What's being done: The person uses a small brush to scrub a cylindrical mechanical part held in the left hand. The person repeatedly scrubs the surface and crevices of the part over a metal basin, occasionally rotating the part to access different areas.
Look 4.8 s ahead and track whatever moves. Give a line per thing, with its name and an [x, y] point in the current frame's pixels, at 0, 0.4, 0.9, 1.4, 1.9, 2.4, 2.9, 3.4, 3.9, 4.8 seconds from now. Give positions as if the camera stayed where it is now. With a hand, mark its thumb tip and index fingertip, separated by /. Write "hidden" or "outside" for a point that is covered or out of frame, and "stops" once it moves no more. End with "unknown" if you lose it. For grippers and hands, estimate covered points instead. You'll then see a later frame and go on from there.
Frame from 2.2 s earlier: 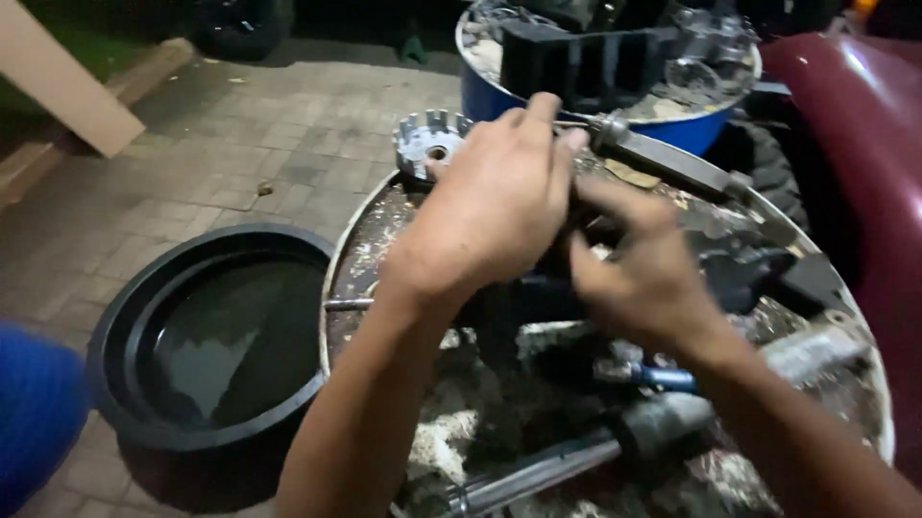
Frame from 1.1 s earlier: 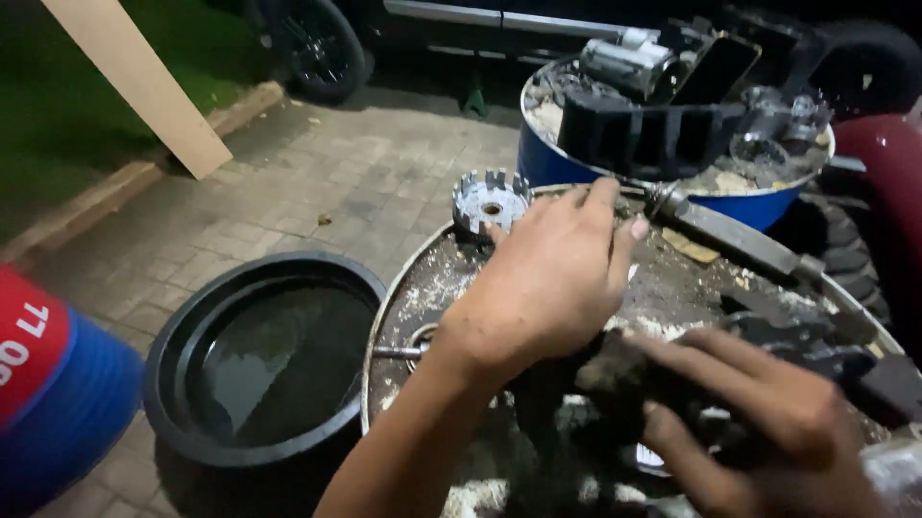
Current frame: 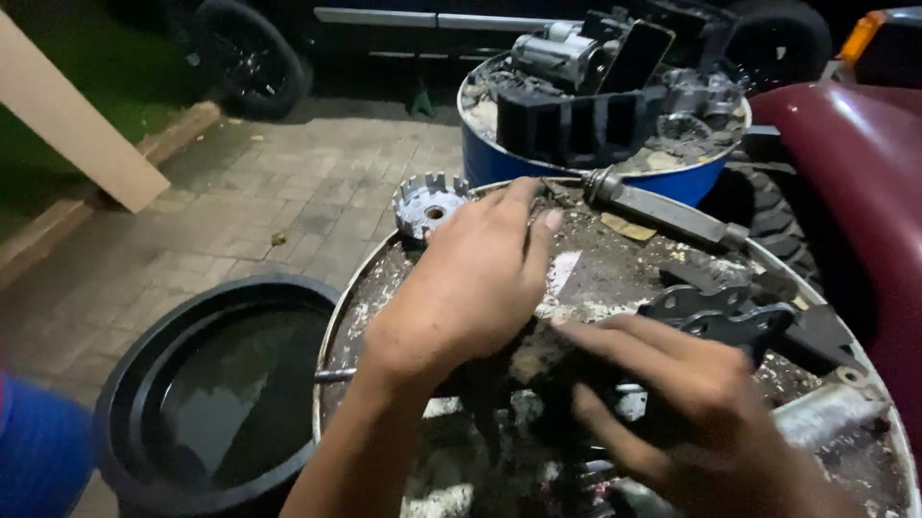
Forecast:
dark dirty scrubbing pad: [547, 363] [532, 437] [570, 304] [579, 416] [539, 359] [536, 350] [576, 345] [582, 392] [567, 410] hidden
black shock absorber strut: [576, 360] [565, 357] [557, 354] [564, 355] [558, 347] [543, 344] [547, 347] [551, 356] [546, 356] [575, 358]
left hand: [559, 212]/[549, 186] [555, 208]/[546, 192] [563, 213]/[554, 208] [562, 212]/[550, 195] [569, 216]/[545, 189] [569, 219]/[549, 198] [575, 220]/[551, 195] [576, 224]/[542, 193] [571, 234]/[540, 207] [560, 229]/[531, 208]
right hand: [573, 393]/[559, 331] [539, 485]/[543, 477] [579, 323]/[571, 274] [584, 441]/[588, 443] [552, 425]/[579, 425] [584, 417]/[590, 388] [569, 366]/[561, 326] [585, 425]/[566, 382] [571, 440]/[589, 416] [515, 463]/[514, 453]

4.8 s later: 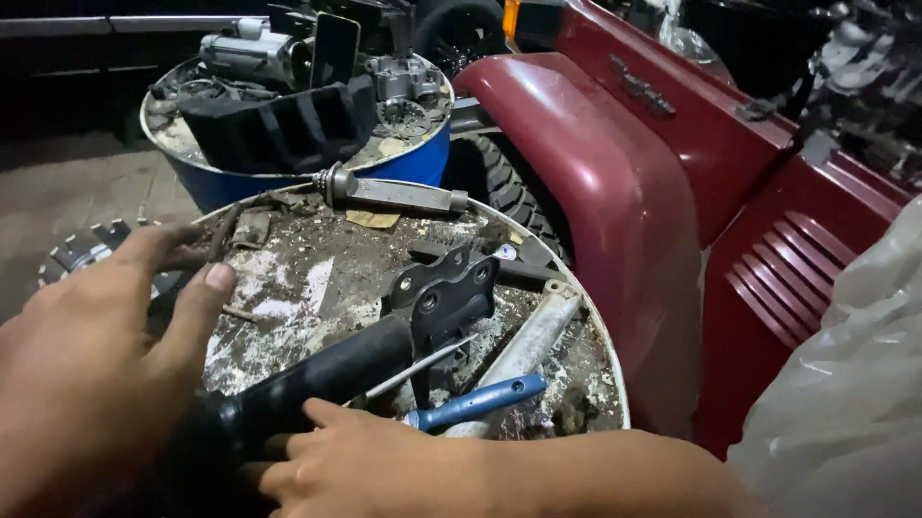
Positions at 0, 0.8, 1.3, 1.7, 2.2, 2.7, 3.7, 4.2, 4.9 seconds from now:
left hand: [223, 265]/[196, 247] [220, 274]/[200, 238] [221, 271]/[192, 237] [224, 274]/[202, 241] [226, 271]/[194, 238] [227, 270]/[190, 234] [205, 250]/[196, 233] [207, 250]/[200, 226] [196, 240]/[195, 237]
right hand: outside [236, 457]/[255, 476] [286, 509]/[260, 493] outside/[293, 505] outside/[342, 497] [309, 510]/[327, 505] [281, 515]/[258, 504] [299, 514]/[316, 515] outside/[296, 496]

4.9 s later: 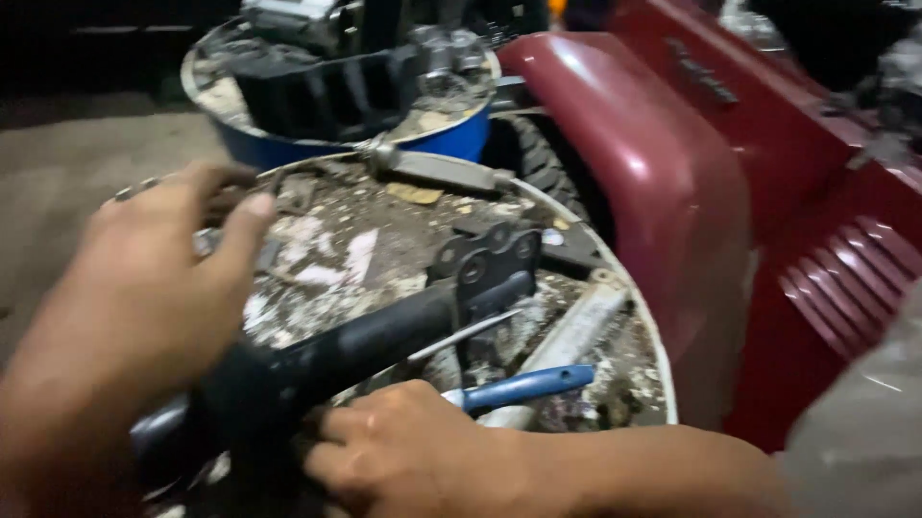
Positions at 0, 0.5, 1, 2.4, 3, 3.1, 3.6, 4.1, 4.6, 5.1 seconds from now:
dark dirty scrubbing pad: hidden [330, 451] [317, 454] [344, 428] [247, 340] [250, 306] [213, 360] [284, 295] [340, 455] outside
black shock absorber strut: [353, 350] [345, 348] [349, 348] [357, 353] [343, 365] [327, 379] [307, 387] [336, 373] [352, 364] [352, 366]
left hand: [264, 199]/[257, 196] [265, 190]/[268, 198] [268, 198]/[269, 210] [285, 195]/[280, 196] [45, 112]/[250, 173] outside/[204, 111] [133, 123]/[278, 180] [197, 153]/[287, 172] [213, 164]/[287, 182] [229, 175]/[286, 183]
right hand: [320, 504]/[339, 466] [340, 475]/[370, 452] [313, 463]/[337, 447] [401, 472]/[371, 480] [317, 350]/[270, 283] [344, 345]/[309, 262] [269, 393]/[199, 381] [326, 330]/[296, 281] [375, 462]/[335, 442] outside

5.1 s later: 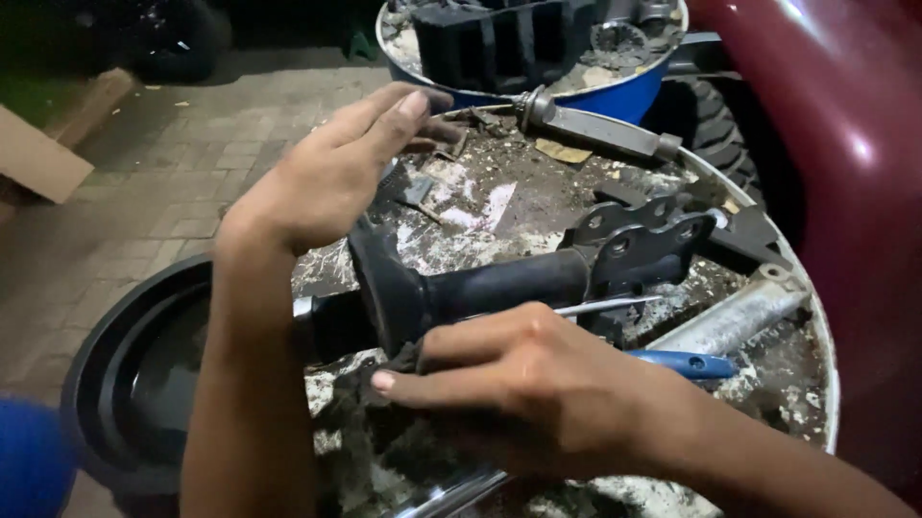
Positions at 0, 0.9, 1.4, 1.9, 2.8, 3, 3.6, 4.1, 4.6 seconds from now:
dark dirty scrubbing pad: [396, 391] [453, 379] [441, 386] [440, 373] [461, 361] [458, 328] [420, 294] [430, 333] [439, 334]
black shock absorber strut: [483, 291] [461, 295] [475, 293] [481, 287] [464, 289] [444, 294] [441, 287] [448, 275] [451, 279]
left hand: [415, 99]/[455, 115] [416, 110]/[445, 121] [427, 119]/[451, 115] [429, 121]/[459, 119] [422, 121]/[450, 118] [421, 127]/[447, 124] [418, 133]/[454, 124] [415, 130]/[463, 128] [422, 135]/[466, 129]
right hand: [429, 422]/[374, 384] [469, 402]/[493, 389] [454, 409]/[468, 403] [458, 427]/[475, 412] [475, 401]/[459, 371] [468, 357]/[438, 306] [454, 331]/[422, 258] [448, 376]/[427, 324] [460, 386]/[433, 327]

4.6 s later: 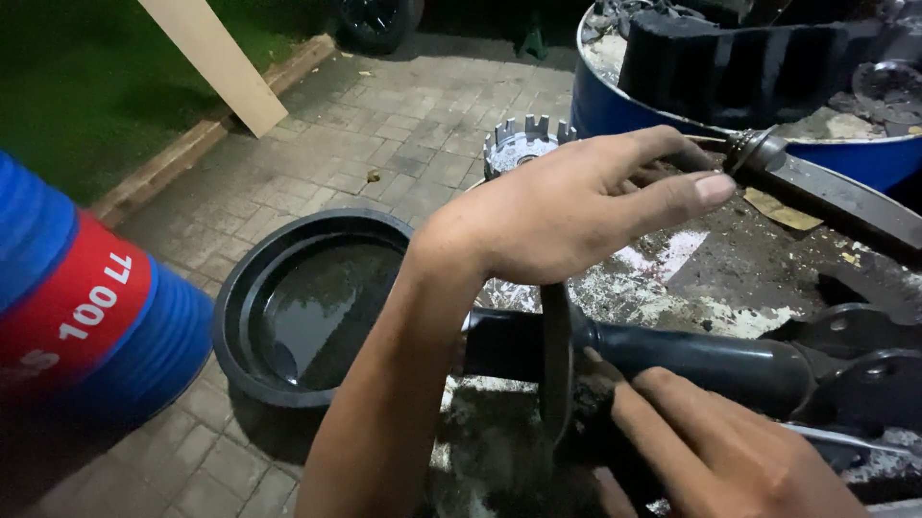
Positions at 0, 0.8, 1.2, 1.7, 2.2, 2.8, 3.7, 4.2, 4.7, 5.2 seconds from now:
dark dirty scrubbing pad: [594, 396] [579, 396] [576, 394] [576, 395] [581, 398] [582, 396] [572, 391] [578, 398] [582, 399] [585, 400]
right hand: [603, 466]/[590, 387] [580, 469]/[573, 373] [581, 468]/[583, 383] [580, 470]/[584, 386] [600, 454]/[574, 377] [589, 491]/[588, 382] [578, 452]/[574, 383] [589, 468]/[579, 384] [584, 462]/[571, 390] [591, 472]/[576, 380]

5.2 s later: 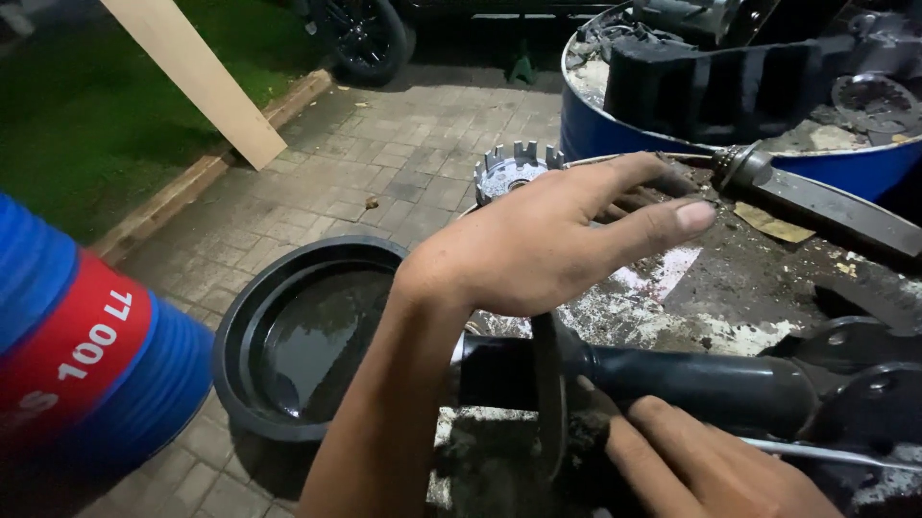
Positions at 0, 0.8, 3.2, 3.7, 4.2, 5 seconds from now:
dark dirty scrubbing pad: [588, 427] [593, 434] hidden hidden hidden [585, 400]
black shock absorber strut: [663, 383] [662, 386] [618, 369] [618, 369] [618, 369] [662, 352]
left hand: [703, 211]/[707, 207] [708, 220]/[707, 223] outside outside outside/[854, 295] [632, 218]/[681, 194]
right hand: [597, 503]/[578, 406] outside/[578, 404] unknown

